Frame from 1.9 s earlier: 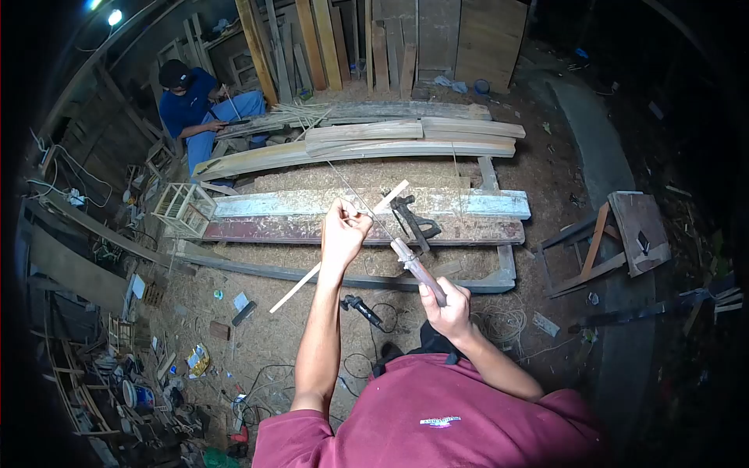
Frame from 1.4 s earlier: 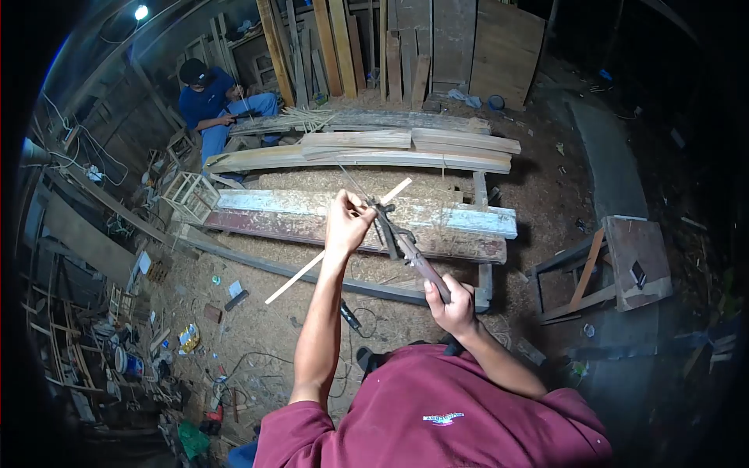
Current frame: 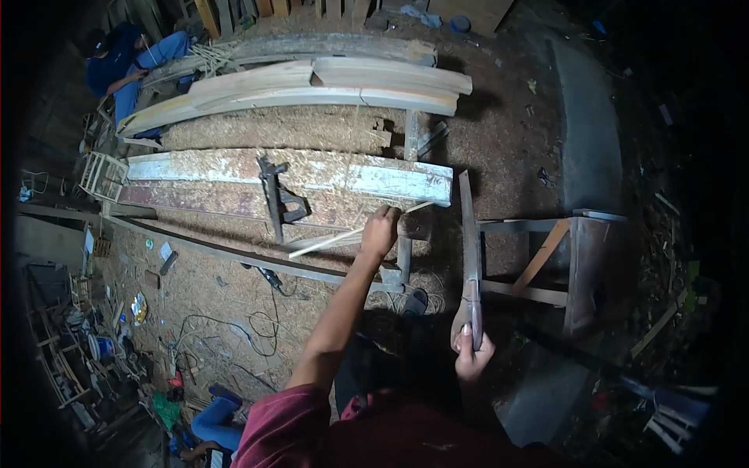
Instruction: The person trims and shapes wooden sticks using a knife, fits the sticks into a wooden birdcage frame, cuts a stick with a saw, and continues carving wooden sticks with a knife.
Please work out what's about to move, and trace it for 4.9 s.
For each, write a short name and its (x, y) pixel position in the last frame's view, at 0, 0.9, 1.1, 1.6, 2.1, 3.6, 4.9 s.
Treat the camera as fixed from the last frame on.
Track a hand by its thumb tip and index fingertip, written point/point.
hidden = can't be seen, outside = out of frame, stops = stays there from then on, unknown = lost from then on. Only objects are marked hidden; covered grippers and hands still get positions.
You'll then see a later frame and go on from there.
thin wooden stick: (363, 229) (396, 216) (412, 202) (433, 186) (434, 183) (434, 182) (418, 187)
hand saw: (470, 263) (440, 233) (452, 226) (465, 211) (462, 207) (462, 201) (457, 205)
left hand: (393, 218)/(398, 212) (416, 210)/(415, 204) (429, 204)/(432, 192) (451, 188)/(453, 184) (450, 187)/(452, 183) (452, 183)/(453, 177) (434, 169)/(420, 158)
right hand: (464, 327)/(459, 337) (448, 265)/(451, 273) (459, 260)/(459, 269) (465, 241)/(464, 249) (463, 237)/(460, 246) (463, 225)/(458, 239) (460, 229)/(457, 225)

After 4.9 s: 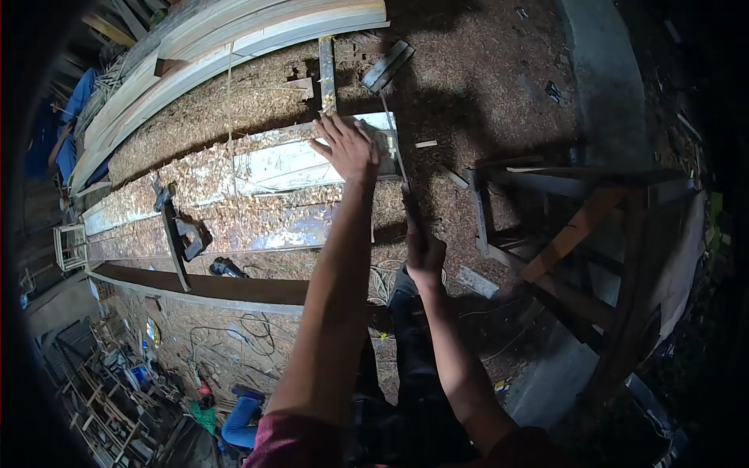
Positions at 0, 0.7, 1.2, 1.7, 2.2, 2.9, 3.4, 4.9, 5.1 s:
thin wooden stick: (337, 160) (334, 162) (336, 163) (344, 162) (359, 160) (360, 161) (359, 162) stops
hand saw: (405, 181) (391, 179) (393, 183) (436, 182) (422, 191) (416, 191) (417, 190) (418, 188) (417, 183)
left hand: (358, 124)/(332, 112) (340, 114)/(323, 112) (341, 116)/(328, 114) (352, 118)/(333, 111) (375, 115)/(360, 114) (375, 122)/(359, 112) (371, 126)/(358, 113) (392, 161)/(393, 156) (392, 162)/(392, 156)
right hand: (412, 227)/(411, 215) (397, 236)/(397, 252) (400, 241)/(401, 256) (436, 254)/(425, 268) (421, 244)/(416, 258) (413, 247)/(413, 261) (415, 244)/(413, 261) (424, 235)/(430, 212) (423, 233)/(432, 207)

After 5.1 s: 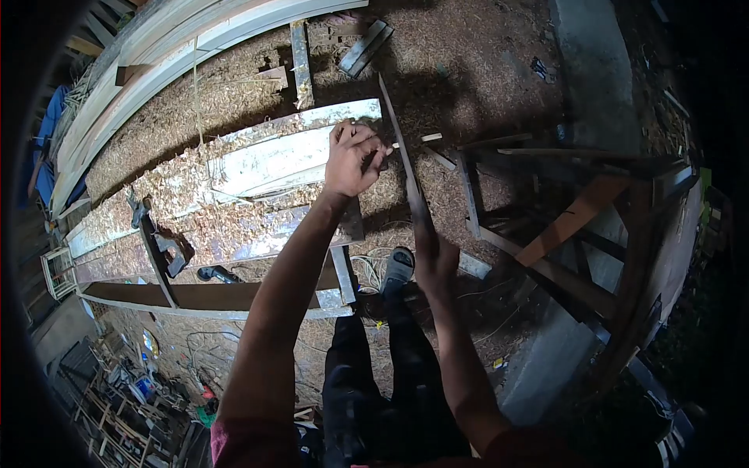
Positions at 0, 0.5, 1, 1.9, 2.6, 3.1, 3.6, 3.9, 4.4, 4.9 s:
thin wooden stick: (344, 163) (344, 161) (344, 161) (339, 155) (341, 157) (344, 157) (338, 157) (321, 160) stops
hand saw: (410, 178) (419, 196) (409, 170) (416, 198) (422, 197) (412, 172) (419, 187) (420, 186) (413, 173) (412, 161)
left hand: (379, 154)/(379, 148) (385, 152)/(381, 147) (379, 154)/(378, 149) (358, 110)/(333, 99) (357, 113)/(331, 98) (358, 107)/(333, 97) (360, 111)/(333, 99) (361, 112)/(334, 100) stops
right hand: (419, 232)/(427, 203) (430, 243)/(427, 249) (426, 225)/(422, 218) (425, 261)/(423, 266) (438, 251)/(430, 258) (427, 230)/(423, 242) (431, 241)/(424, 249) (437, 239)/(434, 268) (429, 227)/(429, 257) (430, 220)/(434, 188)

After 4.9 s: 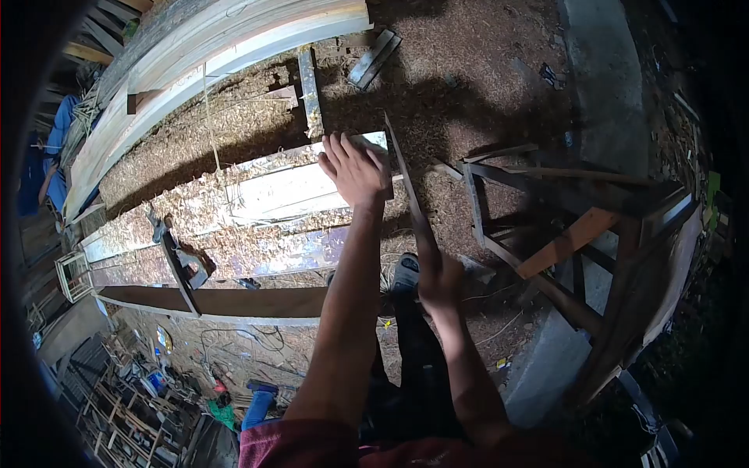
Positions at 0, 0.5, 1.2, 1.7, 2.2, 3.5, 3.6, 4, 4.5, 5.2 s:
thin wooden stick: (332, 192) (334, 188) (332, 202) (330, 203) (330, 206) (291, 454) outside outside outside outside
hand saw: (413, 201) (414, 207) (411, 201) (419, 213) (428, 192) (310, 306) (259, 363) (193, 456) (190, 467) outside
left hand: (368, 151)/(341, 133) (371, 150)/(343, 132) (367, 146)/(345, 130) (364, 153)/(346, 130) (370, 151)/(345, 131) (295, 461)/(295, 446) outside outside outside outside
right hand: (427, 256)/(432, 225) (424, 239)/(421, 263) (416, 246)/(419, 261) (436, 257)/(431, 269) (432, 231)/(434, 251) (324, 445)/(339, 445) outside outside outside outside

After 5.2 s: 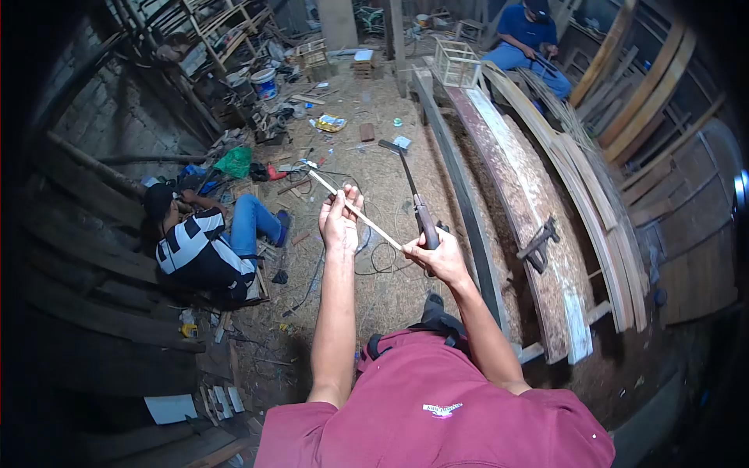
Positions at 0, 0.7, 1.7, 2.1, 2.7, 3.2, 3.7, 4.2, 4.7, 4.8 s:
thin wooden stick: (357, 212) (407, 176) (511, 257) (518, 231) (476, 128) (370, 92) (344, 82) (350, 46) (340, 44) (334, 44)
hand saw: (417, 199) (447, 172) (552, 276) (553, 272) (553, 272) (553, 272) (553, 272) hidden hidden hidden
left hand: (338, 193)/(340, 191) (405, 169)/(402, 166) (505, 259)/(509, 256) (513, 237)/(513, 238) (480, 143)/(479, 141) (372, 94)/(372, 89) (333, 76)/(335, 77) (349, 45)/(348, 46) (341, 43)/(342, 45) (336, 44)/(338, 46)
right hand: (406, 248)/(416, 245) (439, 190)/(451, 199) (539, 273)/(544, 278) (533, 266)/(538, 264) (479, 173)/(475, 174) (387, 127)/(380, 135) (378, 97)/(378, 101) (377, 53)/(377, 55) (362, 50)/(362, 52) (355, 48)/(356, 50)

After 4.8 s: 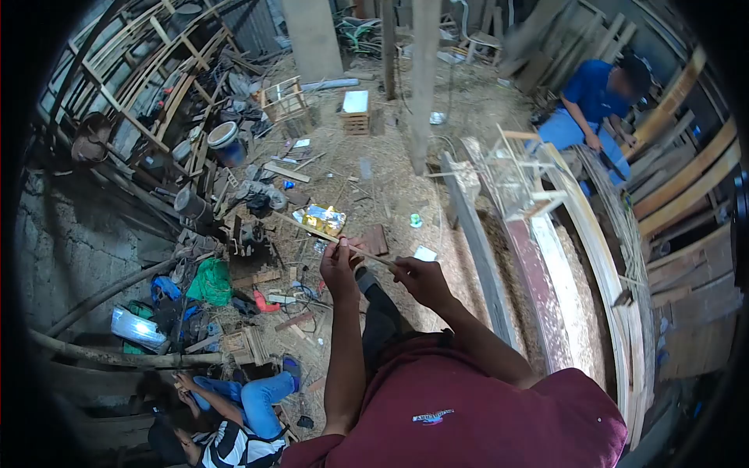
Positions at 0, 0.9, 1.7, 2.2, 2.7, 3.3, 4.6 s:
thin wooden stick: (337, 241) (283, 106) (281, 60) (260, 59) (264, 80) (278, 98) (284, 89)
left hand: (341, 241)/(345, 237) (284, 113)/(289, 115) (283, 63)/(285, 63) (262, 60)/(261, 61) (265, 79)/(262, 82) (280, 97)/(275, 100) (289, 88)/(282, 91)
right hand: (393, 271)/(393, 267) (303, 104)/(306, 105) (305, 50)/(307, 55) (287, 37)/(289, 40) (285, 71)/(285, 72) (288, 83)/(289, 82) (292, 90)/(291, 92)

